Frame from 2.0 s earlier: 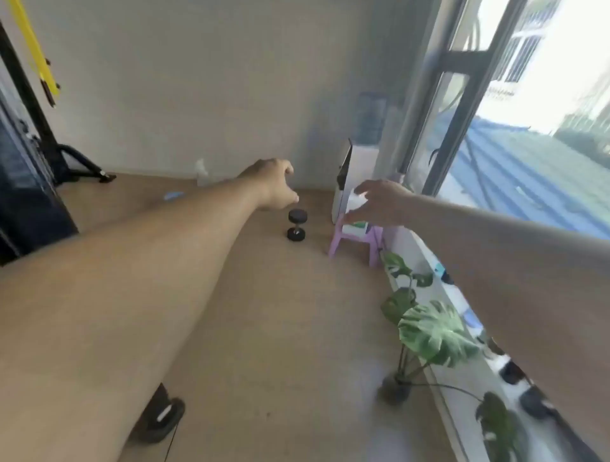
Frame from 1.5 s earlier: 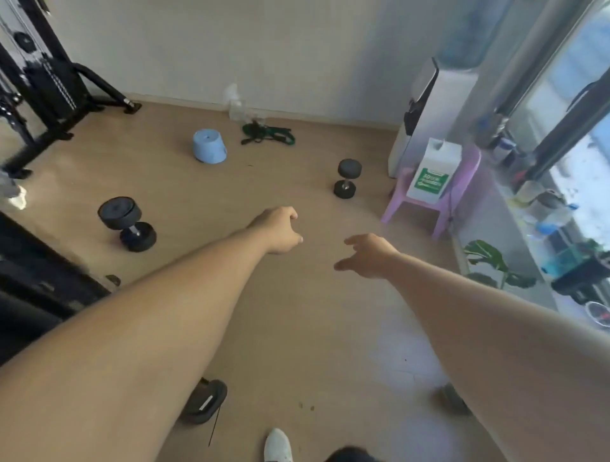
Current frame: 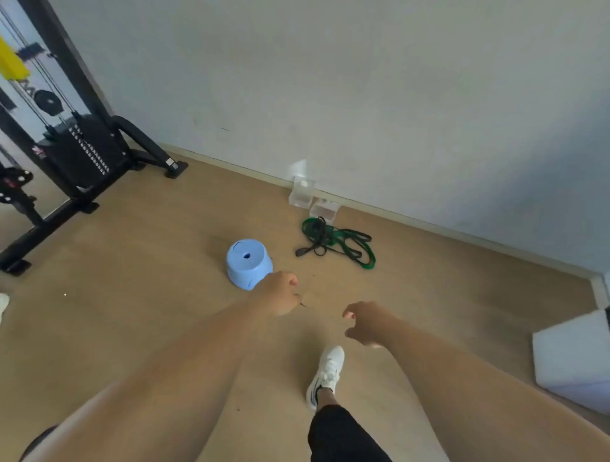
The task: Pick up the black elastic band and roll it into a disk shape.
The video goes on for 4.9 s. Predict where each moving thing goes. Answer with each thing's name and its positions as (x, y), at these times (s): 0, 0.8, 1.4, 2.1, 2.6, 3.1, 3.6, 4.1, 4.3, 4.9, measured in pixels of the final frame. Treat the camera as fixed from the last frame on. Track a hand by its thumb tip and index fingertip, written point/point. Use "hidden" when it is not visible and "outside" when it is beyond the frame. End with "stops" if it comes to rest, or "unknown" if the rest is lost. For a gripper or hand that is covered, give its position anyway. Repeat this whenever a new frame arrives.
black elastic band: (322, 238) (322, 238) (322, 238) (322, 238) (325, 232) (319, 210) (319, 187) (341, 198) (352, 185) (323, 206)
left hand: (298, 296)/(295, 284) (296, 150)/(294, 151) (318, 126)/(319, 126) (307, 164)/(309, 166) (314, 193)/(317, 193) (305, 184)/(317, 174) (310, 158)/(306, 162) (307, 168)/(304, 168) (310, 172)/(307, 172) (309, 178)/(308, 177)
right hand: (347, 330)/(344, 315) (313, 163)/(310, 160) (335, 128)/(333, 129) (316, 176)/(318, 177) (319, 226)/(327, 226) (313, 192)/(318, 191) (308, 173)/(308, 172) (345, 204)/(346, 208) (359, 179)/(360, 174) (326, 194)/(329, 192)

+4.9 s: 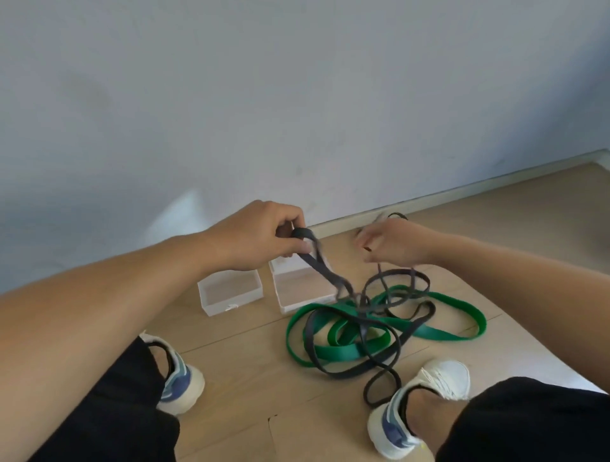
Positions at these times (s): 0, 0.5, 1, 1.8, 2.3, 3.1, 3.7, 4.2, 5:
black elastic band: (345, 288) (314, 291) (325, 267) (308, 251) (301, 261) (308, 270) (301, 258) (308, 219) (308, 215)
left hand: (312, 248)/(302, 246) (303, 221)/(291, 233) (285, 213)/(280, 230) (288, 192)/(293, 209) (298, 217)/(295, 222) (296, 224)/(291, 229) (283, 217)/(289, 224) (280, 207)/(297, 230) (289, 212)/(296, 234)
right hand: (363, 259)/(356, 245) (293, 257)/(296, 253) (297, 230)/(292, 220) (294, 208)/(289, 191) (290, 219)/(286, 199) (280, 226)/(282, 224) (263, 228)/(263, 215) (278, 220)/(275, 201) (276, 225)/(276, 205)

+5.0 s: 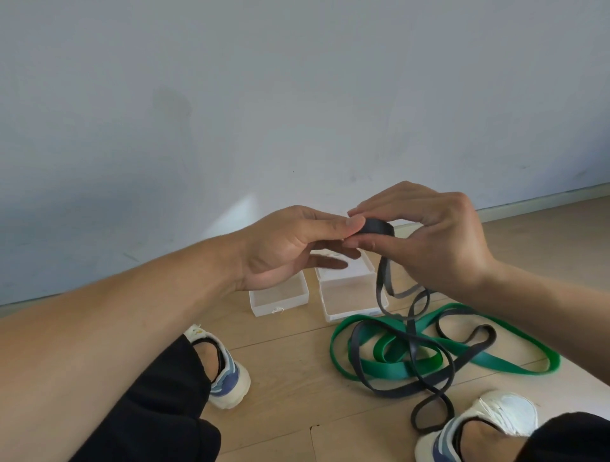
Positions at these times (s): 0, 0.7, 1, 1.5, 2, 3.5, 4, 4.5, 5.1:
black elastic band: (376, 228) (385, 238) (380, 250) (369, 223) (378, 238) (371, 213) (386, 236) (378, 240) (379, 229)
left hand: (370, 228)/(369, 249) (373, 243)/(380, 265) (373, 243)/(371, 252) (358, 215)/(371, 231) (370, 238)/(367, 246) (360, 212)/(377, 224) (376, 236)/(367, 243) (381, 234)/(377, 246) (369, 225)/(378, 240)
right hand: (351, 239)/(353, 219) (356, 243)/(352, 222) (349, 248)/(353, 241) (355, 238)/(353, 213) (350, 237)/(349, 221) (358, 232)/(360, 201) (356, 228)/(358, 222) (356, 234)/(354, 220) (358, 237)/(357, 211)

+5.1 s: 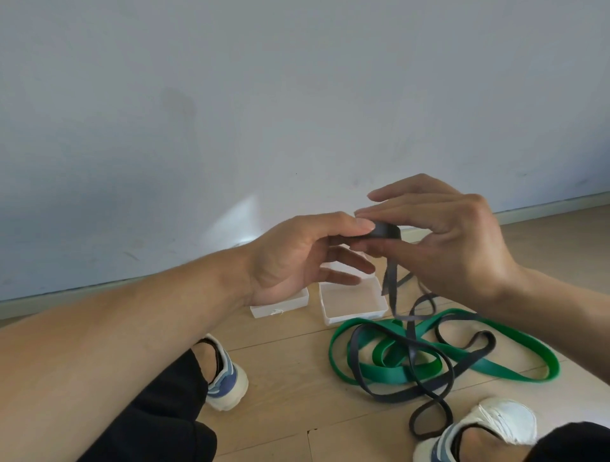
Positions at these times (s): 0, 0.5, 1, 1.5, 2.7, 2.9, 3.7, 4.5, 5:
black elastic band: (383, 231) (367, 221) (395, 237) (396, 227) (343, 220) (337, 224) (352, 192) (358, 186) (357, 227)
left hand: (374, 228)/(382, 243) (364, 215)/(389, 236) (385, 238)/(387, 258) (388, 225)/(378, 212) (347, 199)/(349, 211) (340, 203)/(345, 211) (342, 161)/(351, 171) (348, 181)/(339, 185) (357, 218)/(349, 218)
right hand: (362, 239)/(361, 214) (362, 237)/(359, 217) (360, 242)/(360, 228) (373, 233)/(367, 224) (370, 227)/(378, 214) (380, 219)/(388, 212) (374, 216)/(389, 213) (366, 191)/(372, 156) (365, 221)/(358, 194)

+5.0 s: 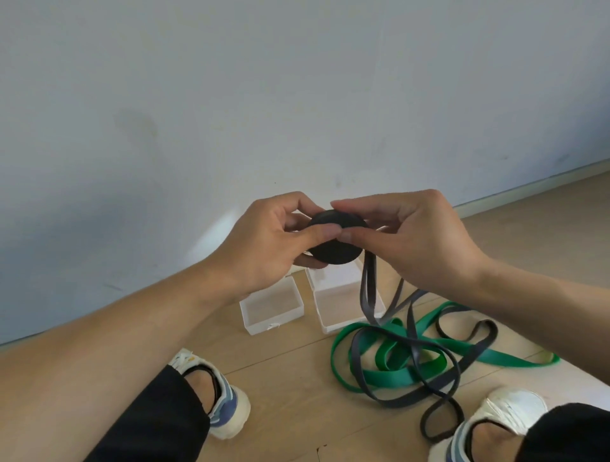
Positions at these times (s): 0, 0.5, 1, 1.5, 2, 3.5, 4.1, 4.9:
black elastic band: (337, 238) (336, 237) (335, 221) (336, 236) (340, 261) (353, 292) (345, 244) (346, 228)
left hand: (335, 229)/(328, 229) (338, 229)/(326, 223) (321, 217)/(315, 215) (322, 224)/(324, 220) (341, 257)/(334, 254) (361, 275)/(358, 270) (341, 228)/(339, 234) (334, 212)/(336, 219)
right hand: (345, 231)/(334, 203) (348, 236)/(362, 226) (360, 233)/(378, 226) (361, 235)/(368, 223) (353, 262)/(378, 243) (360, 286)/(362, 279) (391, 216)/(389, 202) (373, 224)/(367, 193)

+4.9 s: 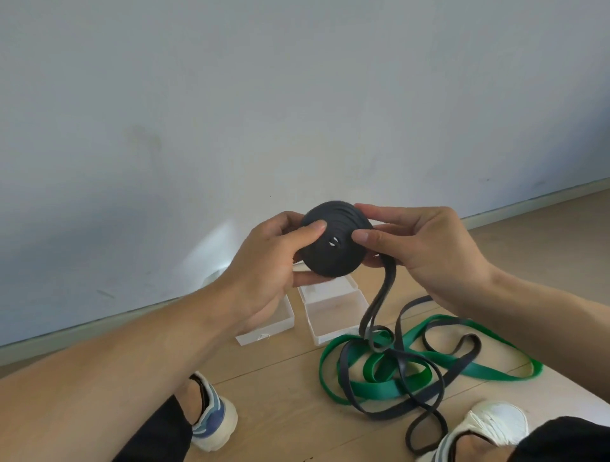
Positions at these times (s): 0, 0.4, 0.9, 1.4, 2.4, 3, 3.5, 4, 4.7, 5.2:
black elastic band: (335, 239) (346, 285) (346, 238) (344, 232) (341, 255) (337, 267) (342, 272) (338, 278) (334, 288) (316, 276)
left hand: (324, 225)/(326, 231) (340, 277)/(340, 270) (334, 233)/(332, 239) (325, 233)/(319, 238) (324, 240)/(317, 255) (335, 247)/(329, 253) (345, 256)/(340, 255) (343, 253)/(344, 261) (351, 286)/(337, 273) (334, 252)/(328, 256)
right hand: (358, 236)/(354, 208) (356, 268)/(342, 243) (377, 233)/(367, 204) (378, 234)/(365, 234) (361, 256)/(376, 236) (356, 255)/(369, 241) (363, 255)/(366, 241) (353, 259)/(363, 242) (351, 268)/(357, 258) (362, 251)/(355, 240)

